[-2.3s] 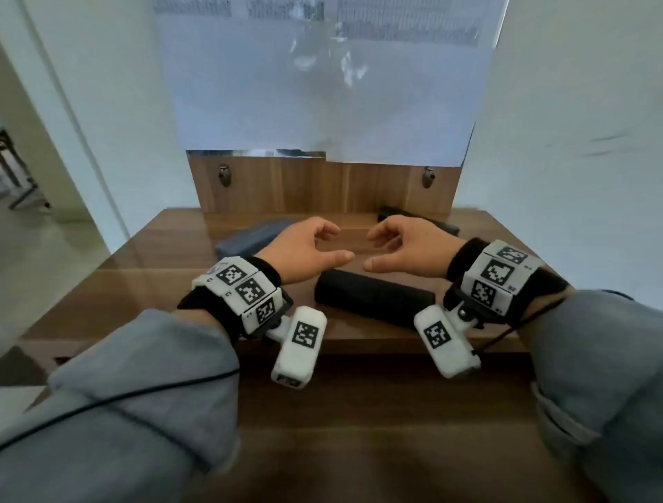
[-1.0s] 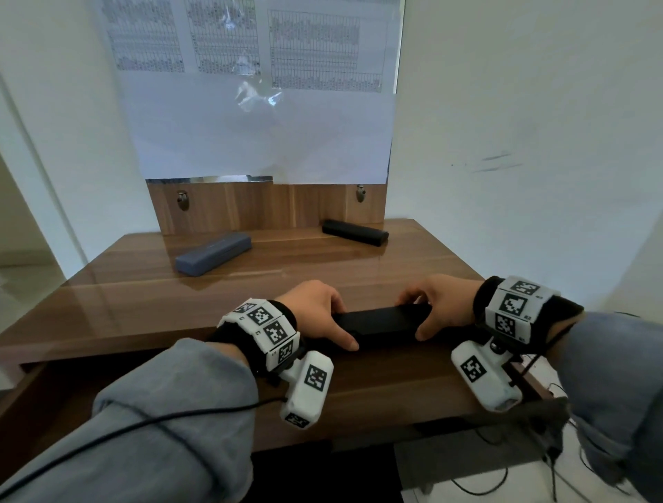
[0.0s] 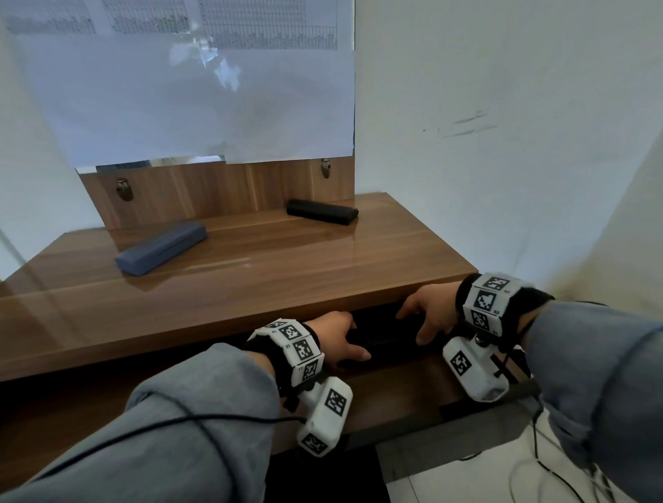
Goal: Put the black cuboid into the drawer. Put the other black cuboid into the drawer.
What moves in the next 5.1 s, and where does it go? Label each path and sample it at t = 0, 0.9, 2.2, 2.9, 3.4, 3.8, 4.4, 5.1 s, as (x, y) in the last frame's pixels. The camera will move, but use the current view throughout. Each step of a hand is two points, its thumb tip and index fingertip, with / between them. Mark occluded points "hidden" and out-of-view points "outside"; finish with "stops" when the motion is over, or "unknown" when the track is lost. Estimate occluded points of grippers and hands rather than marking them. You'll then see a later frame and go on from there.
black cuboid: (322, 212) (322, 212) (322, 212) (320, 212) (319, 227) (334, 261) (379, 315) (404, 374)
left hand: (370, 351)/(354, 326) (368, 365)/(356, 334) (295, 257)/(286, 251) (298, 222)/(288, 213) (299, 230)/(287, 208) (309, 268)/(303, 245) (352, 341)/(339, 313) (389, 392)/(368, 369)
right hand: (421, 344)/(397, 316) (412, 337)/(392, 323) (316, 235)/(317, 224) (333, 225)/(346, 216) (333, 241)/(347, 229) (360, 271)/(355, 254) (431, 331)/(399, 302) (454, 364)/(422, 344)

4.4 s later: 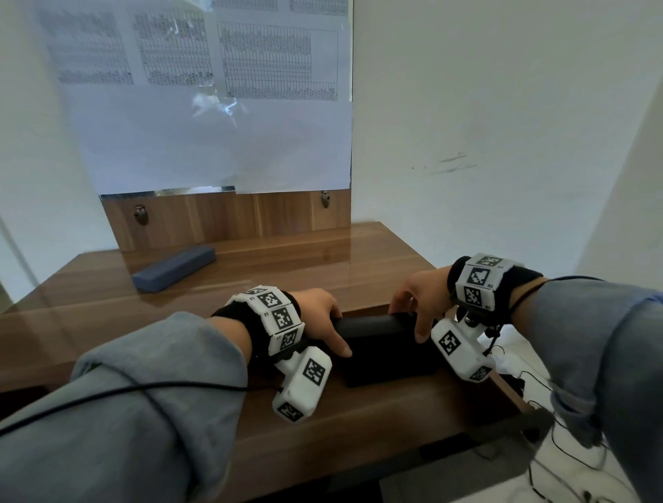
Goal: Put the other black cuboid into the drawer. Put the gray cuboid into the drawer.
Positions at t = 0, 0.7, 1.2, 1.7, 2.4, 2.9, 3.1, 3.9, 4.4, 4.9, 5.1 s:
black cuboid: (375, 330) (398, 387) (394, 366) (385, 377) (385, 377) (385, 377) (385, 377) (385, 377) (385, 377) hidden hidden
gray cuboid: (174, 268) (174, 268) (174, 268) (174, 268) (174, 268) (177, 261) (178, 260) (267, 282) (345, 305) (405, 360) (415, 379)
left hand: (351, 350)/(339, 326) (385, 398)/(365, 380) (383, 389)/(361, 364) (375, 358)/(359, 338) (200, 270)/(178, 255) (181, 279)/(157, 276) (179, 280)/(157, 275) (252, 299)/(240, 274) (325, 322)/(314, 284) (384, 377)/(369, 343) (393, 399)/(380, 375)
right hand: (421, 341)/(393, 317) (443, 374)/(414, 357) (424, 365)/(414, 344) (398, 342)/(383, 328) (240, 275)/(239, 266) (217, 272)/(222, 252) (219, 271)/(222, 252) (291, 296)/(281, 257) (381, 309)/(360, 284) (444, 362)/(412, 337) (452, 380)/(421, 354)

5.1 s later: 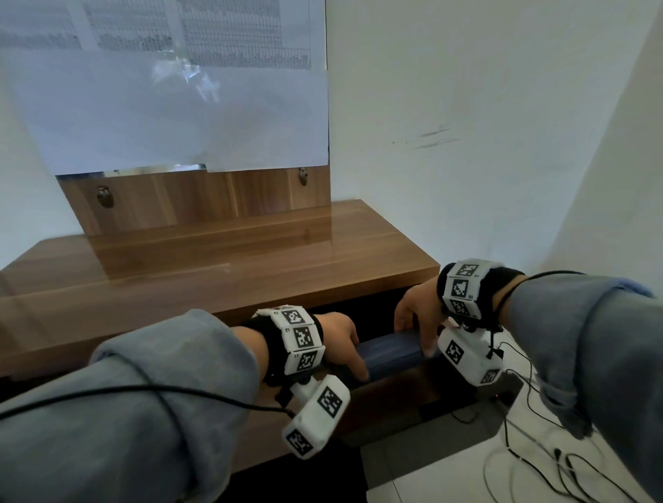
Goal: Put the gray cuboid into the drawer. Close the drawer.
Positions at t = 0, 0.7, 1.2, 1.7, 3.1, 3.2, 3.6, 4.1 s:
wooden drawer with black front: (264, 425) (264, 425) (264, 425) (264, 425) (266, 367) (265, 365) (251, 356) (249, 348)
left hand: (368, 374)/(357, 352) (371, 384)/(353, 351) (369, 366)/(342, 352) (341, 393)/(313, 386) (254, 378)/(247, 291) (244, 374)/(237, 289) (235, 350)/(235, 297) (220, 325)/(229, 301)
right hand: (427, 352)/(398, 329) (414, 365)/(403, 336) (397, 345)/(388, 324) (347, 413)/(349, 379) (303, 359)/(284, 299) (301, 351)/(280, 284) (293, 327)/(278, 287) (296, 311)/(282, 288)

